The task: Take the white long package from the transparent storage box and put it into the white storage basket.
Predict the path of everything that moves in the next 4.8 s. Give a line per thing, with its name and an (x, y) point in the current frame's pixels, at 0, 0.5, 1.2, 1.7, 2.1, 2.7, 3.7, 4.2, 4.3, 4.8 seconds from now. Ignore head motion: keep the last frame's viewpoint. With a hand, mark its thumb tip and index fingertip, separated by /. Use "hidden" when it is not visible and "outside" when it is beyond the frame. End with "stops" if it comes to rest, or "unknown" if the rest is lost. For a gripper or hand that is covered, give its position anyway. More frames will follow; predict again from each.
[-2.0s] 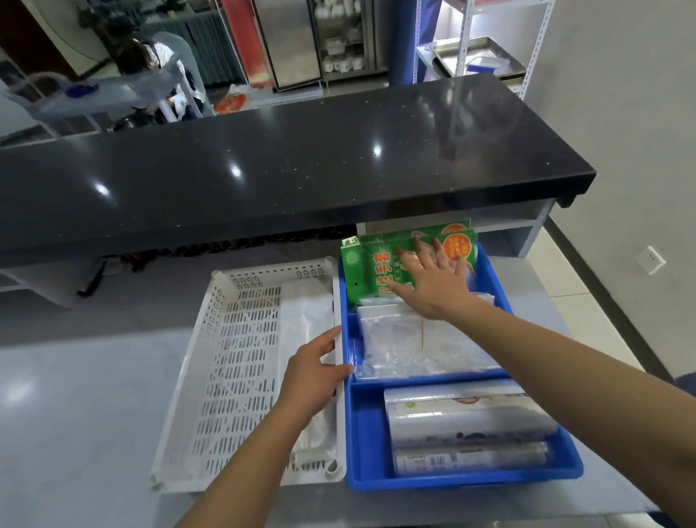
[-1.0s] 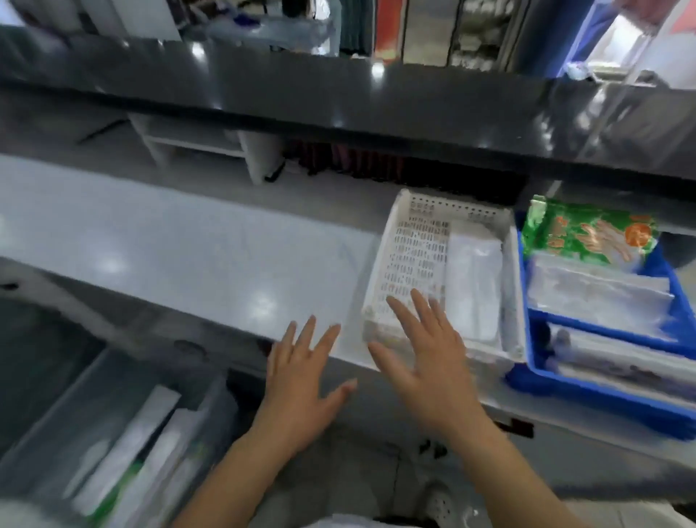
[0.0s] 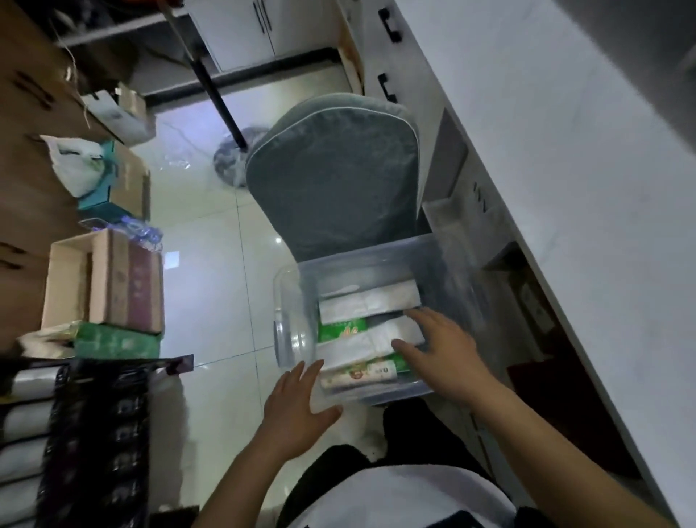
long white bag bundle with rubber band: (370, 343) (370, 343) (373, 340) (375, 334) (400, 320) (422, 313) (486, 322) outside outside outside
long white bag bundle with rubber band: (369, 303) (369, 303) (369, 303) (369, 303) (369, 300) (372, 300) (368, 294) (476, 391) (499, 400) (694, 430)
left hand: (347, 406)/(320, 357) (353, 363)/(339, 346) (352, 352)/(348, 331) (356, 336)/(363, 327) (369, 316)/(369, 304) (361, 308)/(376, 289) (364, 295)/(365, 282) (471, 394)/(483, 359) (509, 411)/(521, 368) outside
right hand: (394, 339)/(404, 308) (397, 334)/(402, 324) (388, 327)/(387, 341) (376, 335)/(380, 336) (401, 326)/(405, 323) (420, 326)/(427, 320) (492, 333)/(498, 322) outside outside outside

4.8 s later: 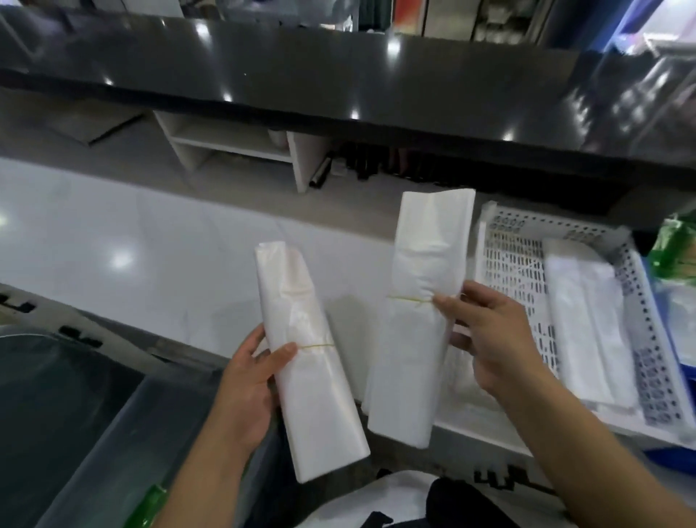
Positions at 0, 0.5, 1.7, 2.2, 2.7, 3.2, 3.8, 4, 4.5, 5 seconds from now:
long white bag bundle with rubber band: (418, 310) (559, 324) (503, 293) (492, 226) (492, 226) (492, 226) hidden hidden hidden hidden
long white bag bundle with rubber band: (308, 354) (395, 322) (396, 317) (416, 284) (527, 282) (578, 295) (513, 296) (515, 293) (519, 293) (543, 324)
left hand: (299, 348)/(289, 320) (391, 310)/(381, 288) (385, 319)/(392, 305) (403, 285)/(408, 266) (505, 279)/(517, 255) (489, 279)/(491, 262) (487, 288)/(495, 268) (484, 289)/(491, 270) (478, 291)/(482, 274) (389, 384)/(365, 330)
right hand: (436, 298)/(434, 282) (573, 319)/(577, 300) (511, 305)/(527, 285) (479, 290)/(499, 276) (548, 288)/(546, 267) (585, 289)/(584, 275) (521, 299)/(519, 261) (510, 299)/(503, 271) (504, 305)/(503, 274) (442, 374)/(448, 314)

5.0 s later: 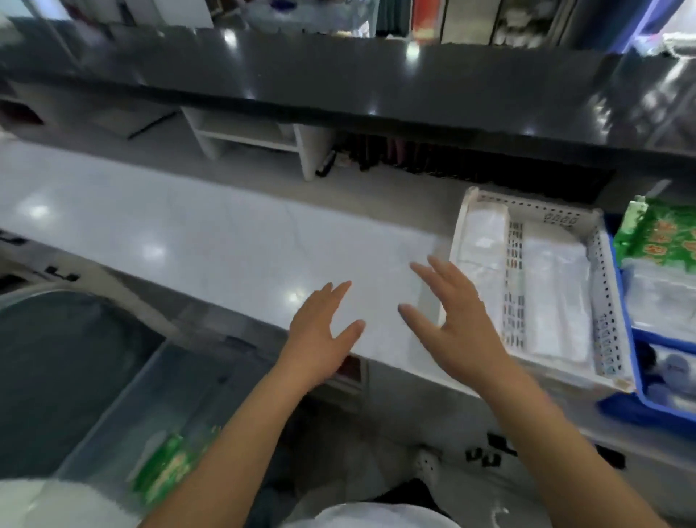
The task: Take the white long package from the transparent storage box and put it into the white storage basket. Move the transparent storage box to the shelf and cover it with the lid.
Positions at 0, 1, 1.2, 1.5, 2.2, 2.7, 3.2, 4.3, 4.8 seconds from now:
transparent storage box: (169, 441) (198, 444) (205, 446) (208, 445) (207, 488) outside outside outside outside
left hand: (360, 321)/(345, 281) outside outside outside outside outside outside outside outside
right hand: (397, 305)/(408, 263) (195, 380)/(211, 366) (196, 364)/(216, 343) (205, 357)/(219, 347) (225, 407)/(244, 410) outside outside unknown

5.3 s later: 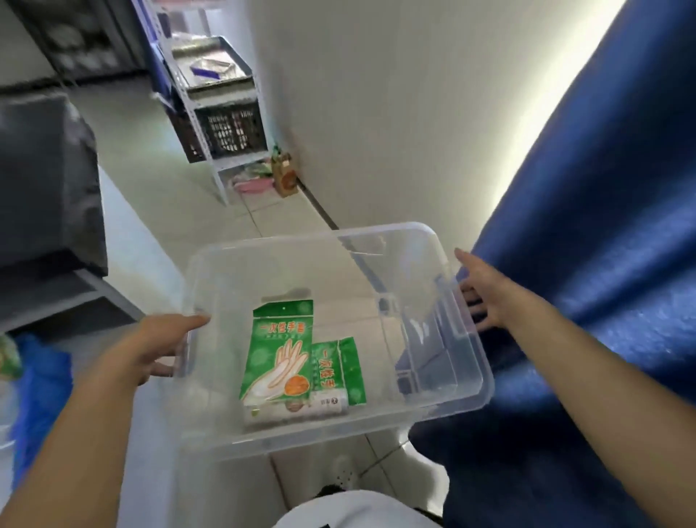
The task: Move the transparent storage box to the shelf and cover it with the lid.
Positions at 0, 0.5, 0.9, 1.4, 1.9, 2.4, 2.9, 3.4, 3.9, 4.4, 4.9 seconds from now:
transparent storage box: (328, 343) (317, 261) (278, 208) (231, 154) (144, 138) (82, 116) (83, 74) (95, 64) (110, 74) (126, 116) (157, 142)
left hand: (210, 316)/(196, 322) (227, 243)/(222, 250) (202, 192)/(200, 193) (151, 130)/(150, 132) (62, 102)/(62, 110) outside/(2, 96) (3, 33)/(2, 36) (31, 19)/(31, 20) (72, 33)/(77, 33) (106, 73)/(114, 75) (138, 105)/(142, 106)
right hand: (447, 248)/(439, 292) (373, 168)/(377, 186) (312, 125)/(319, 135) (254, 85)/(260, 93) (161, 65)/(164, 71) (89, 43)/(89, 45) (101, 26)/(106, 34) (112, 24)/(123, 38) (100, 41)/(98, 41) (115, 94)/(114, 98) (147, 124)/(145, 126)

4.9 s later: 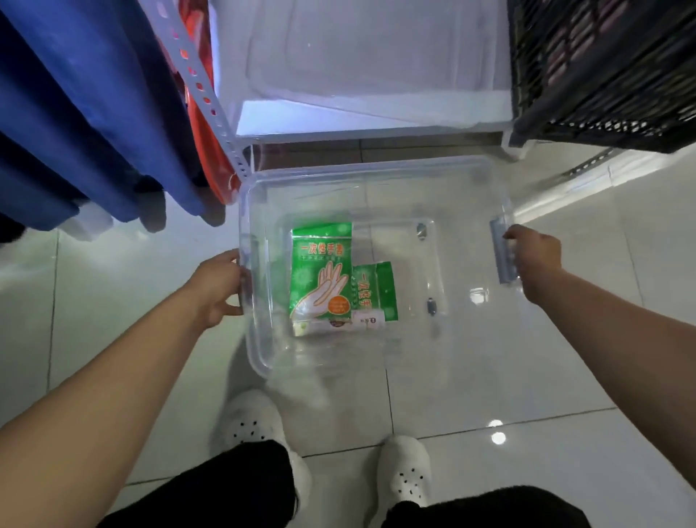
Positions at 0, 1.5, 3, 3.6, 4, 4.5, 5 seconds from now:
transparent box lid: (370, 54) (370, 54) (399, 157) (383, 243) (381, 254) (388, 259) (396, 257)
left hand: (245, 279)/(265, 258) (310, 140)/(303, 82) (221, 16)/outside (270, 217)/(270, 199) (274, 227)/(275, 209) (284, 240)/(283, 219) (282, 247)/(275, 245)
right hand: (503, 235)/(508, 246) (430, 155)/(437, 110) (577, 144)/(569, 157) (487, 210)/(496, 195) (485, 228)/(499, 214) (488, 233)/(495, 222) (492, 236)/(502, 237)

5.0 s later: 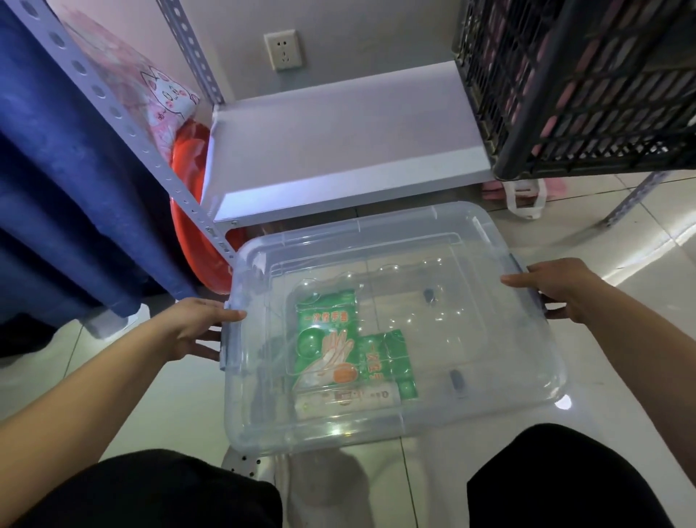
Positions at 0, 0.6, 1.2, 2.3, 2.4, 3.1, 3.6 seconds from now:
transparent storage box: (386, 340) (400, 343) (388, 325) (352, 150) (348, 134) (346, 116) (341, 94)
transparent box lid: (386, 324) (400, 327) (389, 305) outside outside outside outside
left hand: (246, 319)/(242, 319) (260, 319)/(258, 311) (226, 327)/(238, 306) (24, 18)/(73, 26) outside/(60, 20) (168, 159)/(113, 31) (188, 68)/(168, 22)
right hand: (497, 286)/(516, 288) (519, 290)/(542, 295) (586, 292)/(541, 280) outside outside (431, 105)/(518, 26) (415, 25)/outside

